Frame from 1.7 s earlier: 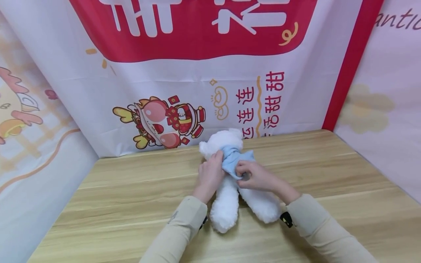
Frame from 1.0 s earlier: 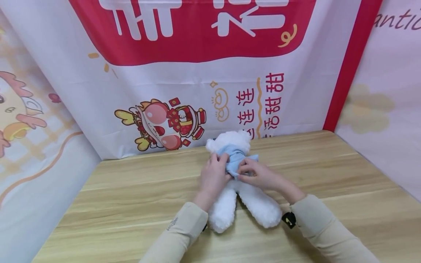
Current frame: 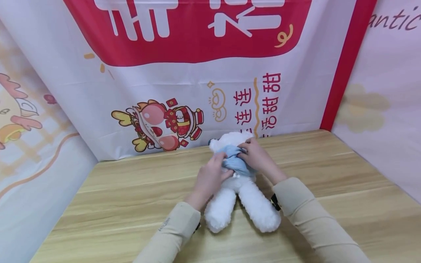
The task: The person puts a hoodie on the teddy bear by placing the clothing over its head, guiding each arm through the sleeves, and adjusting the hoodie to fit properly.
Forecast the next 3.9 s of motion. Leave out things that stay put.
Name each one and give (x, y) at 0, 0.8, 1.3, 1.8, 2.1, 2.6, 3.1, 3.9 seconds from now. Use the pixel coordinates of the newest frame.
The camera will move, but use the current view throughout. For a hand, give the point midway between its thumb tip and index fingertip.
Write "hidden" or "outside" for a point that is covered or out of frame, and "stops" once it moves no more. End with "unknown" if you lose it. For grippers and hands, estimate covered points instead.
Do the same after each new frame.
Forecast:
light blue hoodie: (236, 161) (230, 156) (233, 159) (240, 160) (240, 162) (241, 164) (246, 161) (229, 159)
left hand: (227, 164) (223, 165) (221, 163) (229, 168) (225, 169) (228, 169) (230, 168) (217, 166)
right hand: (235, 151) (227, 167) (231, 178) (241, 142) (237, 147) (243, 148) (258, 141) (231, 154)

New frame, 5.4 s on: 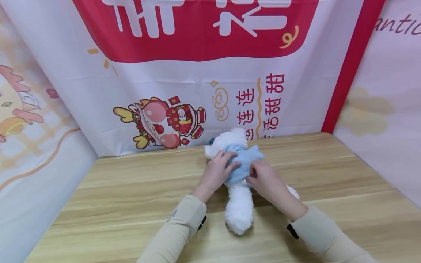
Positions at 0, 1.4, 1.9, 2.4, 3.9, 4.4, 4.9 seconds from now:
light blue hoodie: (241, 162) (237, 163) (234, 161) stops
left hand: (234, 159) (225, 169) (220, 158) (219, 156) (222, 173) (225, 173) (218, 169)
right hand: (246, 178) (244, 175) (243, 174) (242, 172) (241, 167) (243, 178) (235, 148)

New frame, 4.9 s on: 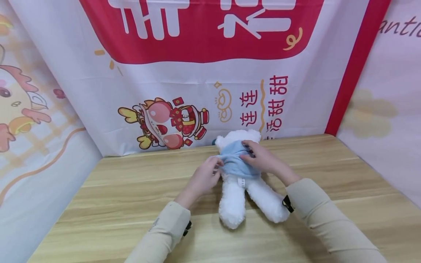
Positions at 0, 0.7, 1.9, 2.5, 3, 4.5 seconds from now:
white teddy bear: (242, 181) (246, 191) (244, 191) (242, 187) (240, 183) (241, 183)
light blue hoodie: (237, 161) (245, 168) (243, 167) (242, 164) (237, 161) (237, 160)
left hand: (221, 169) (229, 172) (223, 168) (220, 175) (221, 173) (232, 175)
right hand: (238, 148) (250, 145) (248, 151) (255, 146) (240, 150) (239, 151)

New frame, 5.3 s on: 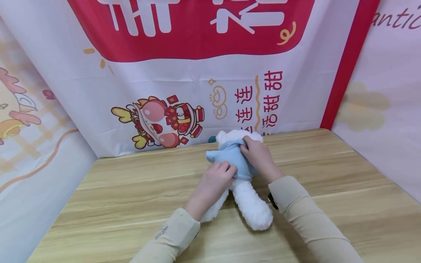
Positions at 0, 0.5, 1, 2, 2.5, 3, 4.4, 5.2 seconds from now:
white teddy bear: (238, 182) (237, 183) (237, 183) (232, 180) (233, 180) (232, 181) (238, 178) (226, 172)
light blue hoodie: (234, 159) (238, 161) (237, 162) (231, 161) (232, 160) (233, 161) (229, 156) (223, 154)
left hand: (231, 174) (231, 164) (229, 155) (223, 153) (226, 157) (224, 159) (217, 156) (213, 154)
right hand: (238, 145) (238, 147) (238, 149) (234, 158) (241, 161) (244, 160) (233, 151) (236, 165)

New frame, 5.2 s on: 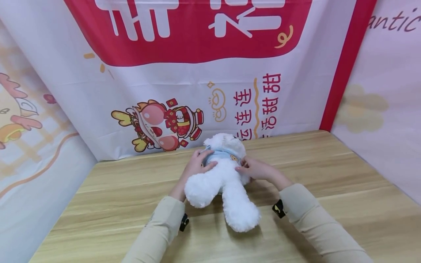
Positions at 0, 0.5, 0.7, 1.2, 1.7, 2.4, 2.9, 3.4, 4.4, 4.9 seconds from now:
white teddy bear: (226, 174) (228, 170) (228, 170) (225, 175) (226, 175) (225, 175) (227, 175) (225, 178) (224, 182) (226, 183)
light blue hoodie: (222, 156) (221, 154) (223, 153) (223, 159) (224, 160) (224, 160) (227, 160) (227, 163) (230, 167) (234, 169)
left hand: (212, 157) (211, 158) (212, 159) (208, 166) (209, 165) (216, 164) (220, 165) (224, 166) (224, 169) (228, 172)
right hand: (235, 167) (239, 157) (240, 155) (234, 163) (238, 165) (232, 161) (244, 154) (236, 160) (240, 169) (239, 173)

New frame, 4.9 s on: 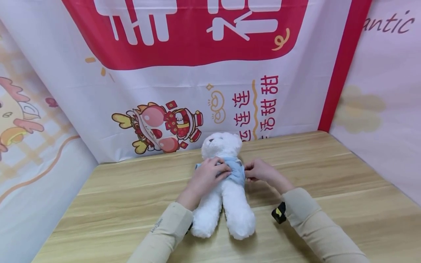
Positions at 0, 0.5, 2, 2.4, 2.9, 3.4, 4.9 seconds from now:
white teddy bear: (225, 183) (226, 185) (231, 183) (233, 186) (236, 186) (235, 185) (235, 181)
light blue hoodie: (233, 169) (234, 170) (227, 171) (223, 171) (224, 171) (223, 169) (224, 165)
left hand: (227, 172) (227, 174) (220, 162) (202, 168) (207, 170) (204, 166) (205, 161)
right hand: (238, 174) (246, 163) (226, 163) (228, 168) (228, 171) (227, 176) (227, 170)

